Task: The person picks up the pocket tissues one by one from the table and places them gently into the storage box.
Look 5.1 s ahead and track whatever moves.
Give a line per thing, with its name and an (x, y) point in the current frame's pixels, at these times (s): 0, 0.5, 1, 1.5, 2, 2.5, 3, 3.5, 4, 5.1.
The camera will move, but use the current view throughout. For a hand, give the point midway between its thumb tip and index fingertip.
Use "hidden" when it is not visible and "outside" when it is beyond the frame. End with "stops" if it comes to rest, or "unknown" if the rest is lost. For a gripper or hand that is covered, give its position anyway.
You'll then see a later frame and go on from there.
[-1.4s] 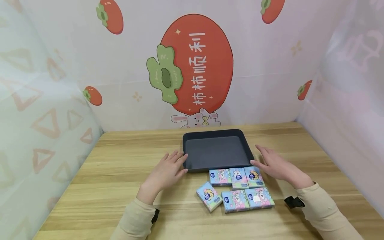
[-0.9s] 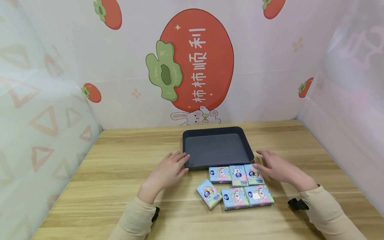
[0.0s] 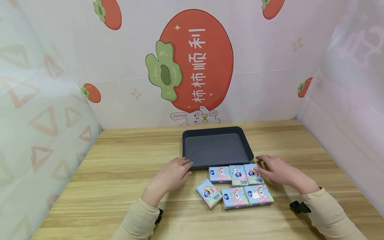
blue tissue pack with yellow cartoon: (254, 174) (254, 174) (254, 174) (254, 174) (255, 174) (256, 175) (257, 175) (257, 175) (260, 175) (261, 166)
right hand: (254, 164) (252, 167) (250, 171) (251, 171) (251, 172) (253, 173) (252, 172) (253, 171) (256, 168) (262, 158)

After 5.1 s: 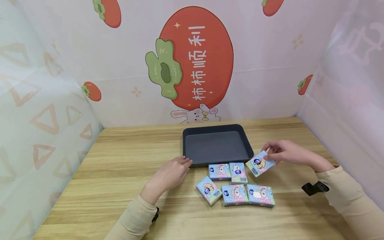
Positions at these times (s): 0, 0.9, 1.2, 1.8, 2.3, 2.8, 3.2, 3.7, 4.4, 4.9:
blue tissue pack with yellow cartoon: (260, 163) (248, 152) (243, 149) (236, 144) (230, 141) (224, 140) (218, 139) (212, 136) (208, 134) (203, 135)
right hand: (262, 156) (251, 147) (247, 144) (241, 140) (234, 136) (227, 135) (221, 134) (215, 132) (211, 130) (205, 132)

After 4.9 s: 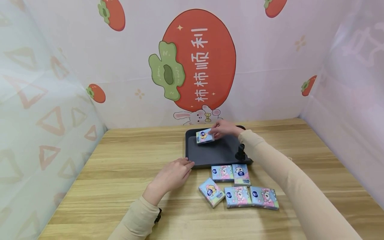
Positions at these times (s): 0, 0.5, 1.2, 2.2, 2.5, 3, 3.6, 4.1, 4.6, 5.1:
blue tissue pack with yellow cartoon: (205, 136) (202, 136) (198, 137) stops
right hand: (207, 133) (203, 133) (201, 134) (200, 136) (200, 136) (199, 138) (199, 138) (199, 139) (200, 139) (204, 137)

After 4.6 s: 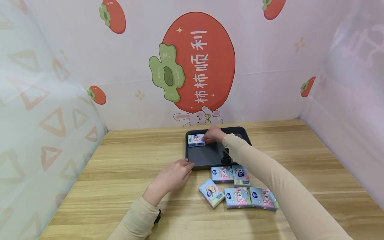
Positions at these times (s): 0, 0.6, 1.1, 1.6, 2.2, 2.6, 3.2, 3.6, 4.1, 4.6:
right hand: (200, 140) (204, 138) (210, 139) (216, 141) (225, 153) (231, 161) (242, 172) (249, 179) (260, 189) (264, 193)

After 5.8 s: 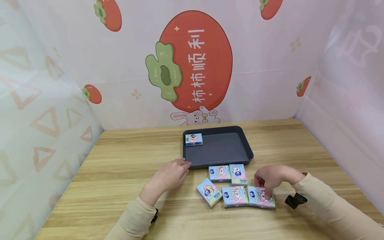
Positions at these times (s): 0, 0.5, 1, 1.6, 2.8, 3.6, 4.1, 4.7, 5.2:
blue tissue pack with pink cartoon: (262, 197) (262, 197) (262, 196) (263, 194) (258, 178) (250, 164) (244, 156) (239, 149) (234, 144)
right hand: (262, 195) (264, 196) (263, 195) (263, 190) (258, 174) (250, 160) (245, 152) (240, 145) (235, 140)

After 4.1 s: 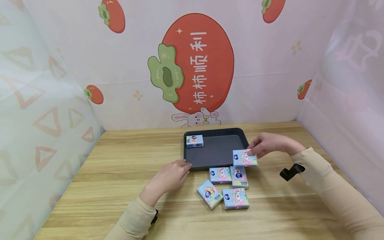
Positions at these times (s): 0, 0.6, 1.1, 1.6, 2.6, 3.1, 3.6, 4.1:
blue tissue pack with pink cartoon: (245, 158) (240, 150) (235, 146) (230, 143) (223, 140) (219, 139) (216, 138) (215, 138)
right hand: (246, 154) (241, 147) (236, 142) (232, 139) (223, 136) (220, 136) (217, 134) (216, 133)

